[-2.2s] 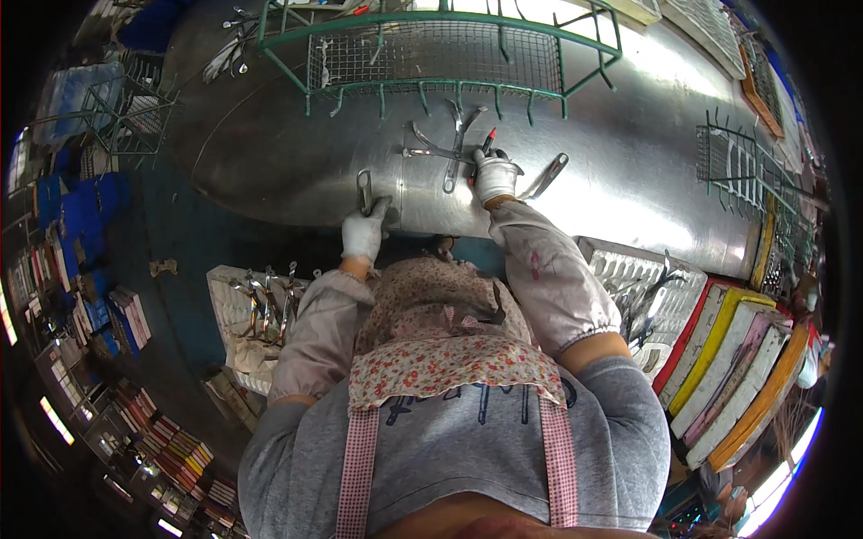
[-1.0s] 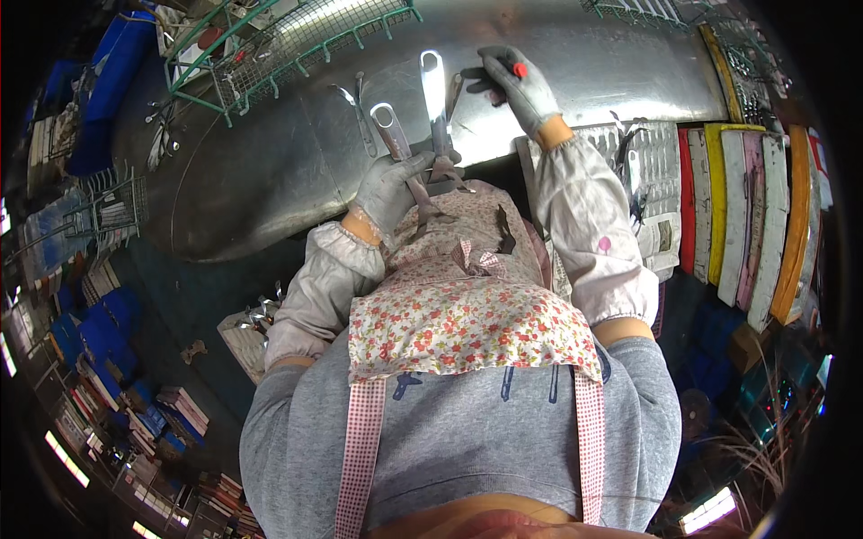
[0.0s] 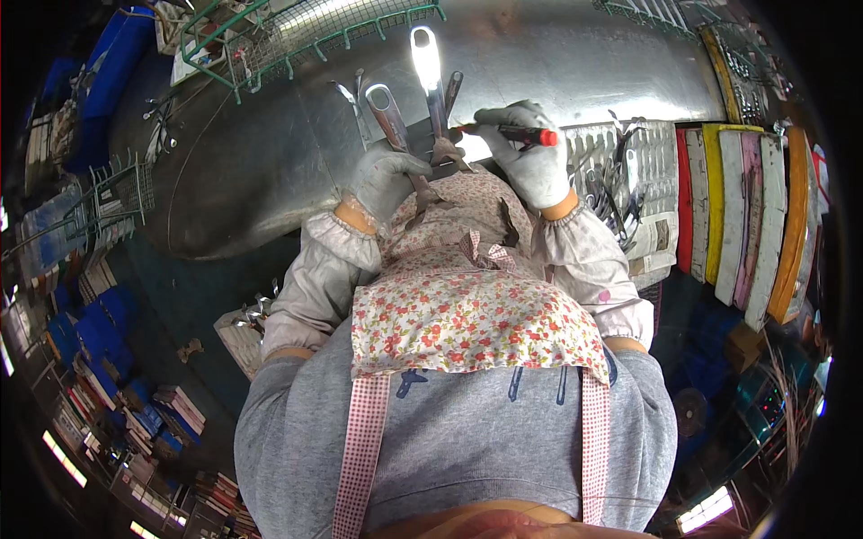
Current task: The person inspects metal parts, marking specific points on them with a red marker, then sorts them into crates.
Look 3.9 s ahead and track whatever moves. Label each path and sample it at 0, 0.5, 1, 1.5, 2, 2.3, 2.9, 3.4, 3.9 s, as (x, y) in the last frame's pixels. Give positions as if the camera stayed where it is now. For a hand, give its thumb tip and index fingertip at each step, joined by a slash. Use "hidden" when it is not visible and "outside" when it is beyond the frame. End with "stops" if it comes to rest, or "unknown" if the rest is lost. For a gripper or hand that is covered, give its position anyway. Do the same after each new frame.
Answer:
red marker: (512, 133) (523, 106) (456, 83) (505, 125) (535, 130) (488, 150) (439, 121) (530, 168) (624, 279)
pair of chrome handles: (411, 112) (426, 116) (431, 132) (449, 123) (373, 109) (330, 100) (325, 80) (494, 161) (579, 227)
chrome forked handle: (452, 92) (452, 92) (452, 92) (452, 92) (452, 92) (452, 92) (441, 102) (496, 139) hidden
left hand: (423, 167)/(436, 155) (435, 183)/(439, 177) (433, 191)/(453, 177) (437, 190)/(465, 164) (387, 124)/(397, 122) (326, 83)/(326, 94) (339, 78)/(343, 84) (494, 200)/(507, 197) (580, 275)/(590, 270)
right hand: (478, 135)/(479, 121) (475, 105)/(479, 79) (430, 94)/(428, 69) (469, 124)/(471, 108) (513, 125)/(514, 103) (485, 153)/(482, 141) (424, 130)/(433, 122) (515, 152)/(499, 149) (607, 271)/(618, 260)

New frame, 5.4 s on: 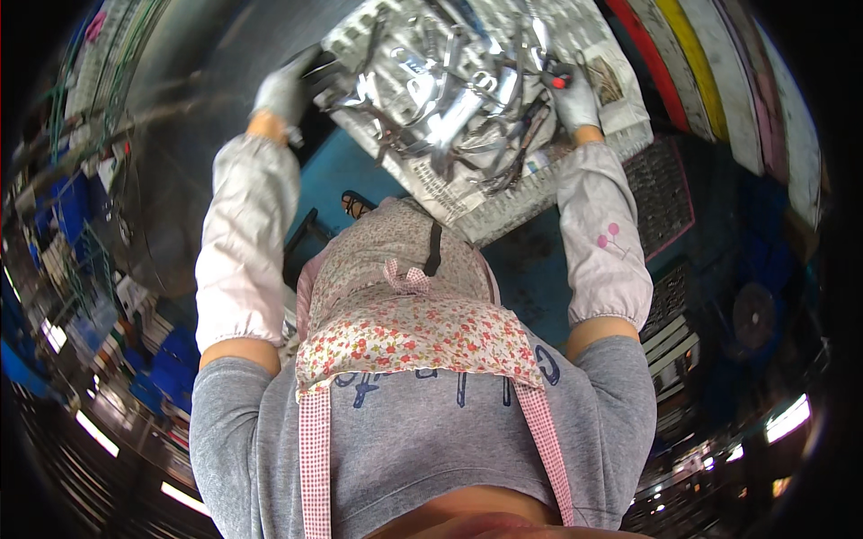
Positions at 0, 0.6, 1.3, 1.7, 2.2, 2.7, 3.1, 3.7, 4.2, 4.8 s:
red marker: (554, 81) (501, 57) (217, 168) (359, 81) (590, 143) (526, 90) (539, 69) (489, 68) (522, 36) outside
shiny metal handle: hidden hidden hidden hidden hidden (459, 97) (451, 73) (341, 56) (402, 106) (293, 190)
shiny metal handle: hidden hidden hidden hidden hidden hidden hidden (524, 38) (526, 4) outside
left hand: (308, 51)/(322, 50) (224, 348)/(227, 342) (311, 376)/(317, 367) (318, 351)/(312, 341) (256, 235)/(265, 225) (469, 131)/(435, 119) (465, 130)/(437, 117) (363, 95)/(350, 91) (370, 89)/(375, 75) (307, 236)/(300, 232)
right hand: (544, 79)/(556, 70) (474, 46)/(487, 39) (218, 170)/(207, 171) (358, 85)/(350, 66) (580, 139)/(595, 133) (507, 85)/(553, 85) (509, 68)/(544, 65) (480, 77)/(482, 59) (516, 33)/(523, 19) outside

